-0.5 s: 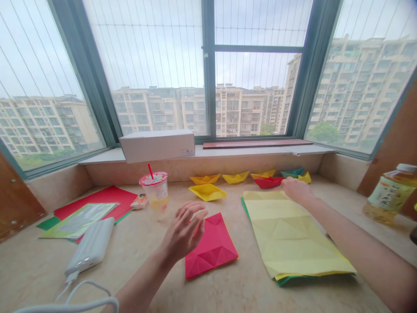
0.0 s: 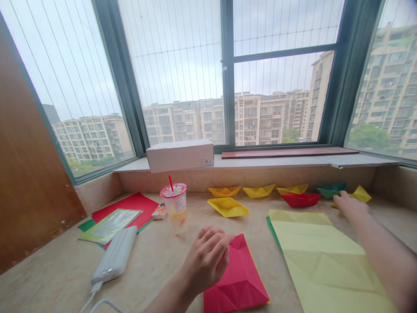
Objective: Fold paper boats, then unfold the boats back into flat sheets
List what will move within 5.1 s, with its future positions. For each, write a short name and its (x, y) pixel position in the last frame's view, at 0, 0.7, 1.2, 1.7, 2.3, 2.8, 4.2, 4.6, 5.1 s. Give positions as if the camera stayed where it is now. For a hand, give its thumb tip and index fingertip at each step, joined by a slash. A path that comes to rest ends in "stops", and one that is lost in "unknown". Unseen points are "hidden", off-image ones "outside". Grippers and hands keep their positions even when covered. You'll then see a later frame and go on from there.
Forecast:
yellow origami boat paper: (332, 196) (303, 185) (231, 237) (241, 247) (236, 245) (237, 257) (244, 248) (249, 264) (249, 239)
left hand: (226, 250)/(238, 241) (231, 249)/(234, 227) (231, 241)/(228, 220) (235, 243)/(239, 232) (231, 239)/(229, 218) (239, 257)/(234, 241) (230, 248)/(237, 237) (233, 262)/(242, 252) (225, 237)/(230, 222)

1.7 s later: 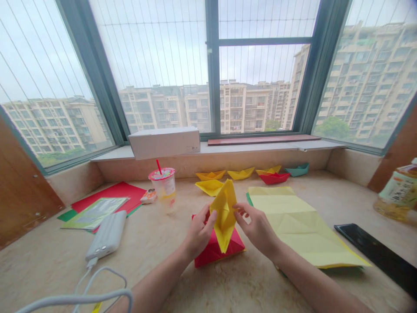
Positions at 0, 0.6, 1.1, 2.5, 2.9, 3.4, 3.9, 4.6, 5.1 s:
yellow origami boat paper: (224, 215) (219, 214) (220, 223) (225, 215) (229, 224) (230, 207) (229, 205) (231, 204) (246, 238)
left hand: (219, 212)/(223, 204) (216, 210)/(215, 195) (223, 224)/(218, 213) (215, 216)/(221, 208) (217, 224)/(224, 217) (211, 208)/(215, 198) (212, 205)/(212, 197) (198, 198)/(197, 191) (207, 203)/(214, 200)
right hand: (237, 214)/(233, 209) (236, 212)/(233, 210) (235, 219)/(230, 219) (236, 212)/(234, 205) (235, 222)/(227, 217) (250, 202)/(244, 200) (252, 197)/(249, 192) (270, 190)/(264, 186) (264, 194)/(259, 194)

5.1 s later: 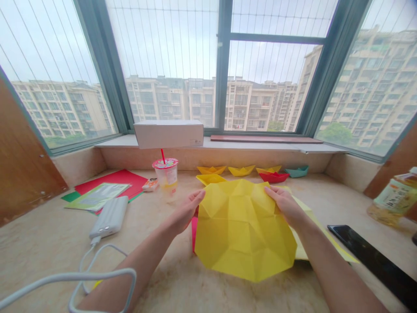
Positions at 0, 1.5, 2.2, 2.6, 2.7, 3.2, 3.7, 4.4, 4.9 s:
yellow origami boat paper: (243, 228) (250, 197) (248, 199) (228, 179) (230, 176) (247, 176) (289, 199) (291, 233) (293, 227)
left hand: (208, 193)/(214, 192) (208, 196)/(212, 190) (213, 203)/(216, 204) (201, 189)/(203, 190) (200, 188)/(201, 188) (199, 189)/(199, 187) (198, 185)/(201, 185) (211, 208)/(209, 215) (217, 213)/(214, 220)
right hand: (263, 190)/(258, 190) (285, 178)/(280, 176) (289, 177)/(285, 176) (262, 190)/(255, 190) (260, 191)/(255, 196) (267, 186)/(268, 200) (291, 200)/(285, 196) (272, 223)/(271, 206) (270, 215)/(275, 205)

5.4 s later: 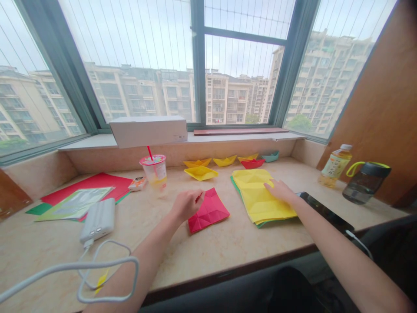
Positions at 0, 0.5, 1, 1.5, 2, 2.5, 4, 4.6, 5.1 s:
yellow origami boat paper: (201, 173) (201, 173) (201, 173) (201, 173) (221, 186) (216, 189) (216, 191) (221, 183) (234, 191)
left hand: (204, 195)/(203, 201) (203, 195)/(201, 201) (213, 218)/(219, 209) (212, 218)/(219, 208) (203, 188)/(204, 181) (206, 194)/(207, 180) (204, 190)/(203, 177) (194, 181)/(195, 174) (196, 183)/(197, 176)
right hand: (265, 184)/(270, 180) (263, 186)/(266, 178) (238, 186)/(231, 183) (213, 171)/(213, 173) (235, 172)/(232, 172) (240, 171)/(239, 171) (232, 180)/(234, 164) (244, 169)/(247, 156) (254, 170)/(254, 158)

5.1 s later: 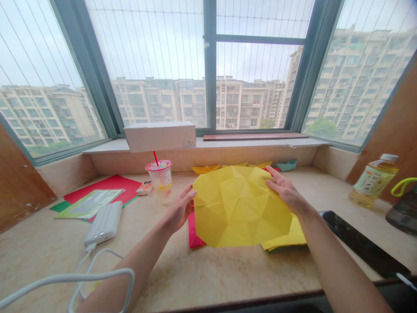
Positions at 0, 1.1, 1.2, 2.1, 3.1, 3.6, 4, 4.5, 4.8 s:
yellow origami boat paper: (240, 206) (234, 218) (235, 214) (224, 181) (223, 180) (234, 186) (238, 183) (233, 182) (229, 181)
left hand: (199, 192)/(202, 185) (202, 192)/(200, 178) (201, 190)/(198, 177) (197, 188)/(196, 182) (194, 188)/(194, 184) (199, 189)/(199, 187) (202, 192)/(200, 193) (196, 191)/(192, 192) (193, 190)/(189, 195)
right hand: (265, 181)/(267, 166) (262, 180)/(256, 184) (264, 179)/(258, 179) (255, 202)/(247, 198) (263, 184)/(259, 202) (263, 183)/(257, 186) (265, 180)/(259, 180) (262, 182)/(254, 181) (260, 183)/(253, 183)

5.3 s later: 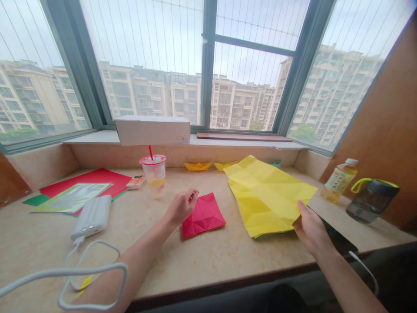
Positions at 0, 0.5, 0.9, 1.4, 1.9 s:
yellow origami boat paper: (267, 195) (262, 204) stops
left hand: (198, 195)/(200, 196) (205, 205)/(209, 202) (206, 206)/(211, 207) (210, 204)/(214, 203) (247, 208)/(246, 208)
right hand: (295, 201)/(290, 200) (274, 208)/(271, 208) (248, 207)/(248, 200) (275, 192)/(273, 188) (275, 195)/(272, 192)

